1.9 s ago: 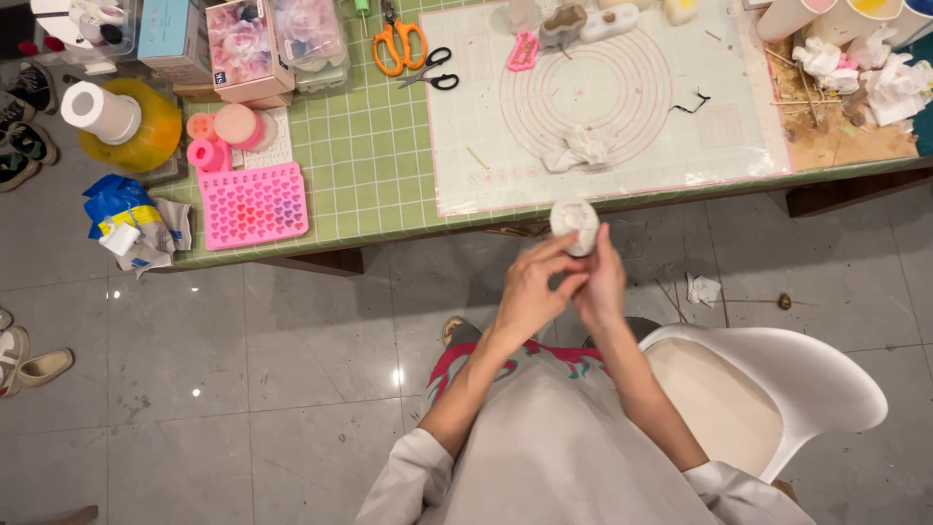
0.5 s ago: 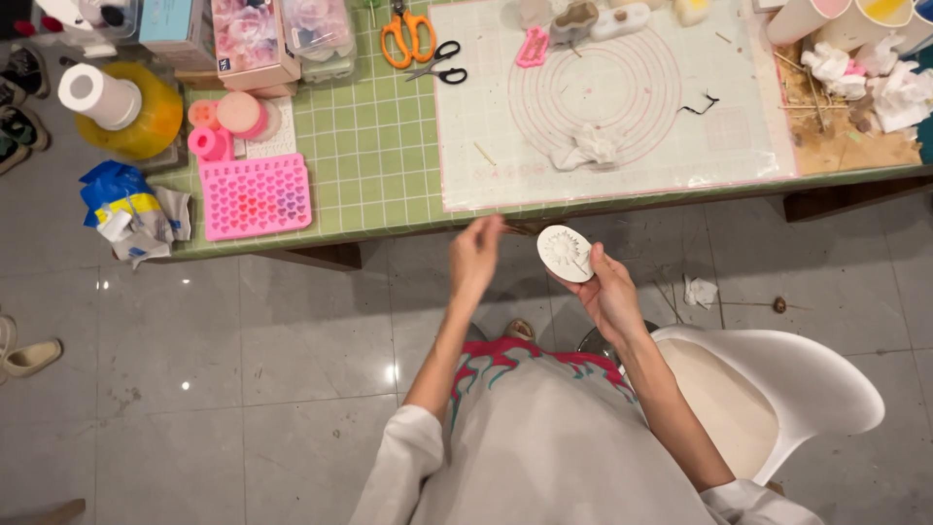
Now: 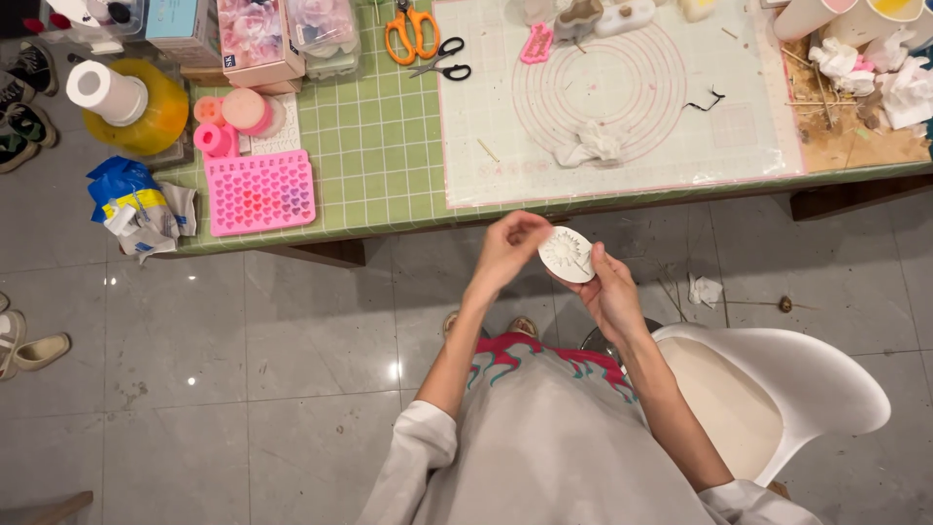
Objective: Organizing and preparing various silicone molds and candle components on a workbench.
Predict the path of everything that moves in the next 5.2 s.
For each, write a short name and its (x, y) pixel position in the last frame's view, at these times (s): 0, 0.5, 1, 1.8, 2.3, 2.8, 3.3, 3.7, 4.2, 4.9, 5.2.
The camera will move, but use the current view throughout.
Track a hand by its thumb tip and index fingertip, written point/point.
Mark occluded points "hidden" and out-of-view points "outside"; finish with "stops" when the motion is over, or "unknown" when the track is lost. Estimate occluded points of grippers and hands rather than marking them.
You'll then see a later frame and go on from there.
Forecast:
white oval silicone mold: (566, 254) (565, 252) (553, 252) (540, 235) (535, 239) (538, 230) (532, 235) (528, 222) (568, 220) (570, 223) (558, 217)
left hand: (533, 225)/(541, 227) (531, 226)/(542, 232) (542, 231)/(546, 240) (526, 220)/(531, 226) (524, 226)/(534, 227) (518, 216)/(524, 224) (522, 223)/(526, 229) (509, 205)/(513, 208) (544, 203)/(528, 182) (564, 238)/(560, 227) (547, 222)/(546, 223)
right hand: (601, 242)/(566, 243) (603, 242)/(565, 240) (584, 246)/(575, 245) (572, 245)/(578, 242) (553, 245)/(554, 247) (572, 245)/(576, 239) (547, 239)/(550, 234) (619, 223)/(614, 256) (574, 237)/(564, 231) (572, 243)/(562, 232) (557, 243)/(554, 237)

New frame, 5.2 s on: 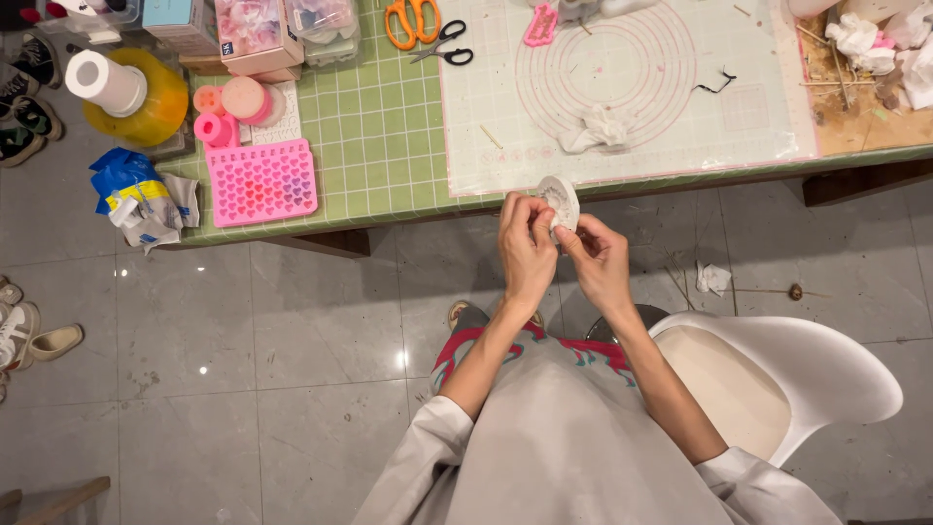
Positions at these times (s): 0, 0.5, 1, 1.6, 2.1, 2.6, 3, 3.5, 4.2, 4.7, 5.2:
white oval silicone mold: (558, 204) (588, 185) (564, 196) (580, 192) (572, 196) (555, 201) (555, 200) (540, 211) (532, 201) (514, 202) (557, 213)
left hand: (548, 209)/(546, 211) (451, 250)/(448, 224) (551, 225)/(547, 218) (505, 216)/(503, 208) (543, 217)/(540, 203) (527, 209)/(528, 205) (452, 206)/(462, 233) (525, 212)/(531, 202) (517, 207)/(518, 197) (494, 203)/(502, 196) (489, 199)/(505, 214)
right hand: (558, 231)/(555, 224) (601, 208)/(583, 200) (583, 216)/(561, 213) (576, 218)/(567, 205) (561, 224)/(559, 205) (548, 229)/(546, 219) (560, 225)/(549, 215) (556, 236)/(551, 243) (540, 230)/(539, 245) (576, 237)/(564, 210) (582, 215)/(565, 214)

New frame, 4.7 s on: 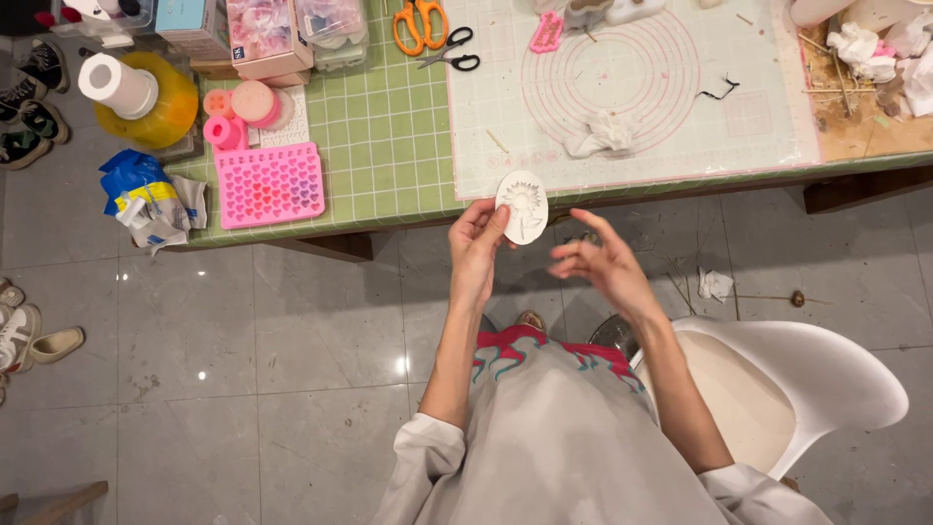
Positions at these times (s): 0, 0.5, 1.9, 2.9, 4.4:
white oval silicone mold: (522, 207) (566, 219) (567, 235) (566, 262) (466, 199)
left hand: (503, 208)/(510, 201) (497, 203)/(512, 219) (555, 226)/(557, 209) (552, 226)/(549, 228) (462, 218)/(441, 212)
right hand: (583, 243)/(571, 216) (589, 220)/(571, 220) (589, 231)/(575, 216) (583, 245)/(561, 241) (538, 251)/(538, 260)

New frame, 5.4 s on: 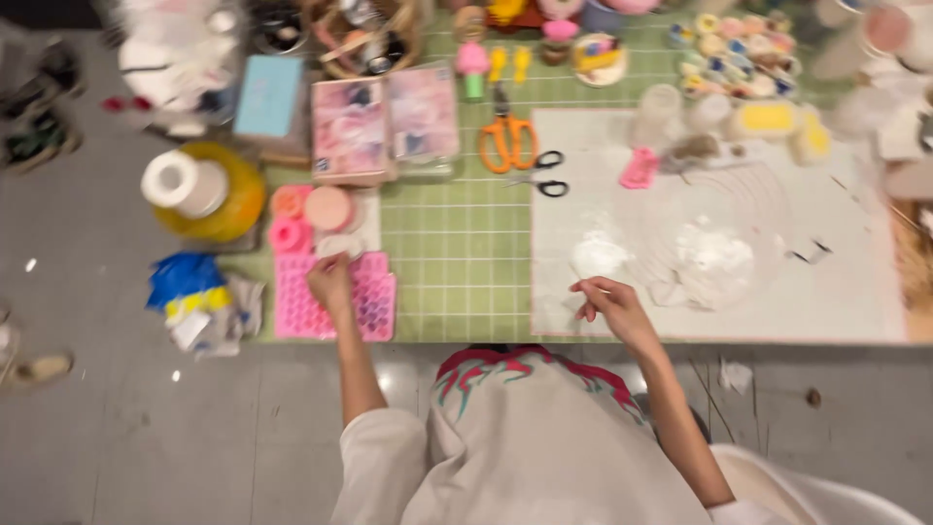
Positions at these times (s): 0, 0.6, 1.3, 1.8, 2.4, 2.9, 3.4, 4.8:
translucent cylindrical silicone mold: (657, 117) (657, 117) (669, 162) (679, 200) (640, 210) (732, 224) (760, 219) (736, 194)
left hand: (346, 251)/(343, 255) (603, 158)/(581, 120) (605, 130)/(600, 126) (628, 189)/(650, 190) (632, 210)/(593, 198) (754, 262)/(707, 183) (658, 215)/(651, 207) (533, 289)/(548, 278)
right hand: (583, 286)/(571, 292) (666, 300)/(653, 289) (705, 218)/(692, 223) (700, 207)/(725, 183) (674, 239)/(686, 257) (688, 254)/(736, 182) (702, 231)/(769, 169) (682, 203)/(743, 158)

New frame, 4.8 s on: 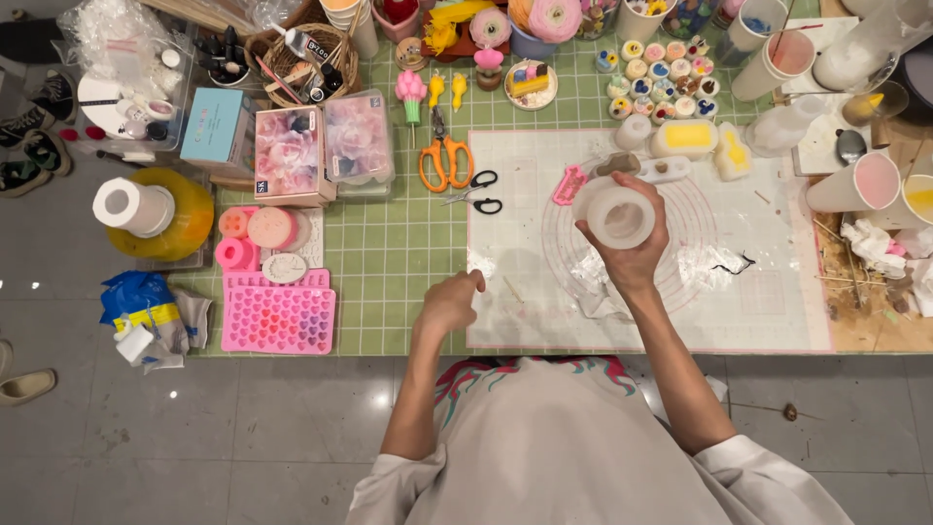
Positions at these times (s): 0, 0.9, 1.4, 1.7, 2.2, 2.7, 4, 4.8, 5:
translucent cylindrical silicone mold: (615, 213) (608, 240) (619, 229) (612, 228) (609, 228) (623, 214) (627, 234) (610, 236) (612, 239)
left hand: (462, 304)/(477, 294) (596, 268)/(614, 258) (583, 291)/(570, 271) (579, 268)/(574, 261) (585, 252)/(590, 238) (506, 237)/(522, 241) (592, 262)/(598, 254) (593, 253)/(583, 237) (600, 252)/(592, 240)
right hand: (575, 222)/(623, 179) (588, 237)/(607, 209) (587, 225)/(616, 204) (578, 222)/(612, 200) (594, 219)/(623, 218) (583, 208)/(641, 197) (595, 223)/(647, 219) (589, 221)/(624, 232) (589, 225)/(625, 238)

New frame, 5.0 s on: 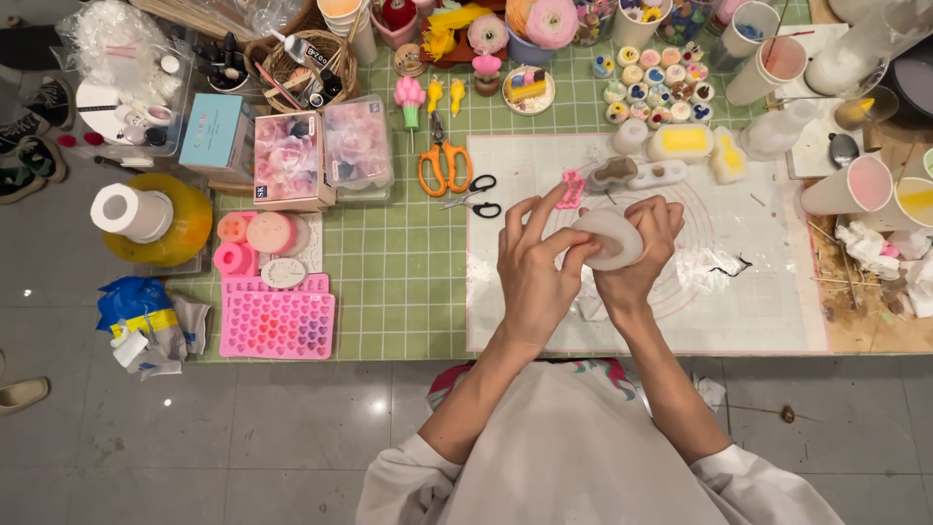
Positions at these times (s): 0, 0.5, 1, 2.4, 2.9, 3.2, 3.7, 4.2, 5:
translucent cylindrical silicone mold: (608, 238) (604, 236) (591, 210) (344, 238) (326, 223) (316, 224) stops
left hand: (596, 250)/(588, 239) (582, 247)/(584, 240) (443, 320)/(432, 267) (337, 237)/(347, 229) (319, 243)/(339, 244) (325, 229)/(316, 242) (327, 238)/(317, 230) (323, 236)/(321, 232) (568, 289)/(588, 285)
right hand: (585, 225)/(620, 237) (586, 224)/(615, 232) (563, 224)/(580, 212) (589, 298)/(580, 289) (589, 295)/(579, 288) (582, 294)/(572, 288) (581, 293)/(571, 287) (579, 296)/(569, 289) (551, 304)/(555, 278)

